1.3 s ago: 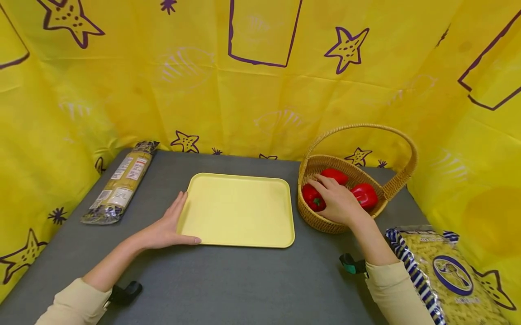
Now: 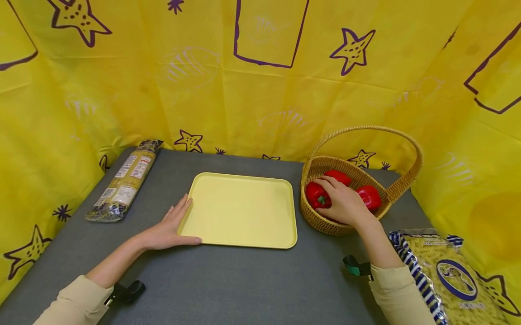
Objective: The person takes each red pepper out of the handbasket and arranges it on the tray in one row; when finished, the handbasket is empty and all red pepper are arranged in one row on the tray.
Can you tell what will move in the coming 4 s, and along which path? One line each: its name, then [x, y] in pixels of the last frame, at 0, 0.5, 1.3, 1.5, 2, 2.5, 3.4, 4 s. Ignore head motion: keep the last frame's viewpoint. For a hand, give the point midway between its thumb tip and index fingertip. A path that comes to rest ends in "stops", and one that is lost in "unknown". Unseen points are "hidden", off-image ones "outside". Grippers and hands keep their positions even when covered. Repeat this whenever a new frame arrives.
red bell pepper: [318, 195] [323, 191] [305, 193] [291, 196] [268, 200] [253, 202] [231, 198] [213, 197]
right hand: [313, 197] [318, 192] [302, 193] [287, 196] [265, 200] [248, 199] [224, 194] [208, 192]

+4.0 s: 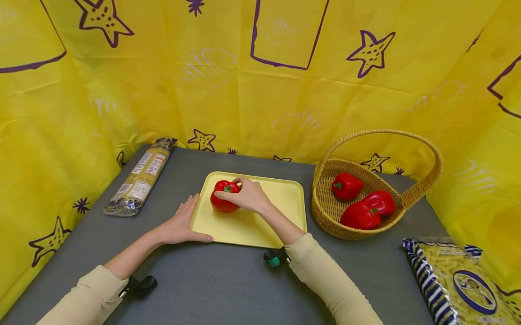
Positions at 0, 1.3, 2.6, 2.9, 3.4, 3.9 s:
red bell pepper: [225, 196] [212, 191] stops
right hand: [221, 190] [205, 185] [208, 191] [214, 188] [228, 188] [251, 191]

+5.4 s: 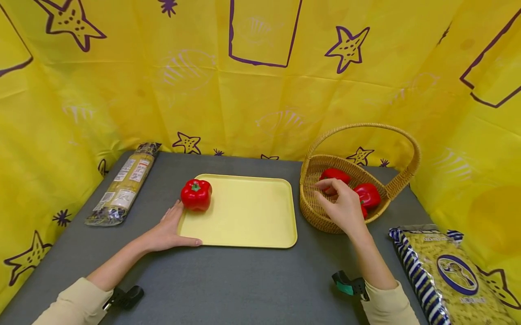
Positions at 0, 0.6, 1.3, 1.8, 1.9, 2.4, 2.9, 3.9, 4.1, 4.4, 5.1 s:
red bell pepper: [346, 209] [346, 209] [345, 208] [344, 208] [344, 207] [339, 201] [335, 195] [304, 191] [296, 193] [284, 195] [259, 196]
right hand: [315, 191] [341, 190] [345, 202] [343, 204] [343, 203] [340, 195] [336, 188] [301, 185] [293, 188] [280, 190] [251, 194]

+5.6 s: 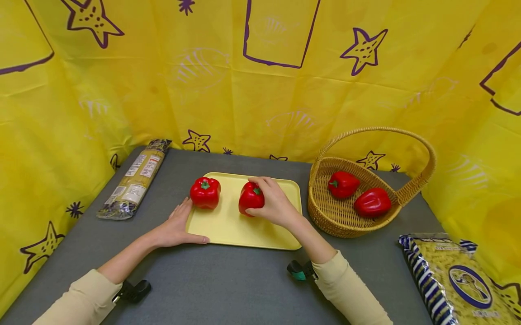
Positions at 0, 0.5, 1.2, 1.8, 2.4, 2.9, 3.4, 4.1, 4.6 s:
red bell pepper: [252, 199] [244, 198] [235, 196] stops
right hand: [244, 196] [236, 196] [229, 194] [225, 194] [228, 193] [249, 189] [274, 187] [300, 188] [314, 187]

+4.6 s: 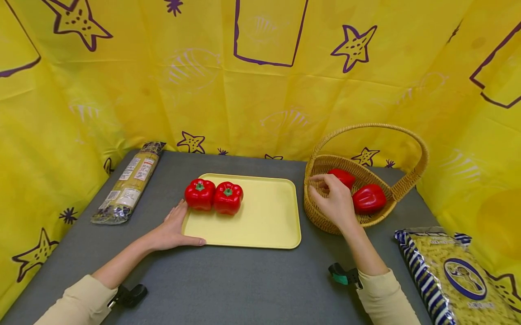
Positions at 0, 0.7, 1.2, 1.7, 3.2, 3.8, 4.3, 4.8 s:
red bell pepper: [341, 180] [341, 180] [336, 180] [336, 181] [336, 182] [332, 181] [330, 182] [329, 185]
right hand: [309, 185] [324, 184] [331, 178] stops

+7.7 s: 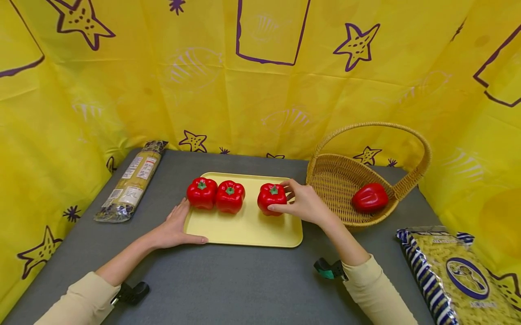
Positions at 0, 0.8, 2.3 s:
red bell pepper: [272, 199] [258, 201] [257, 201]
right hand: [272, 199] [258, 201] [292, 191]

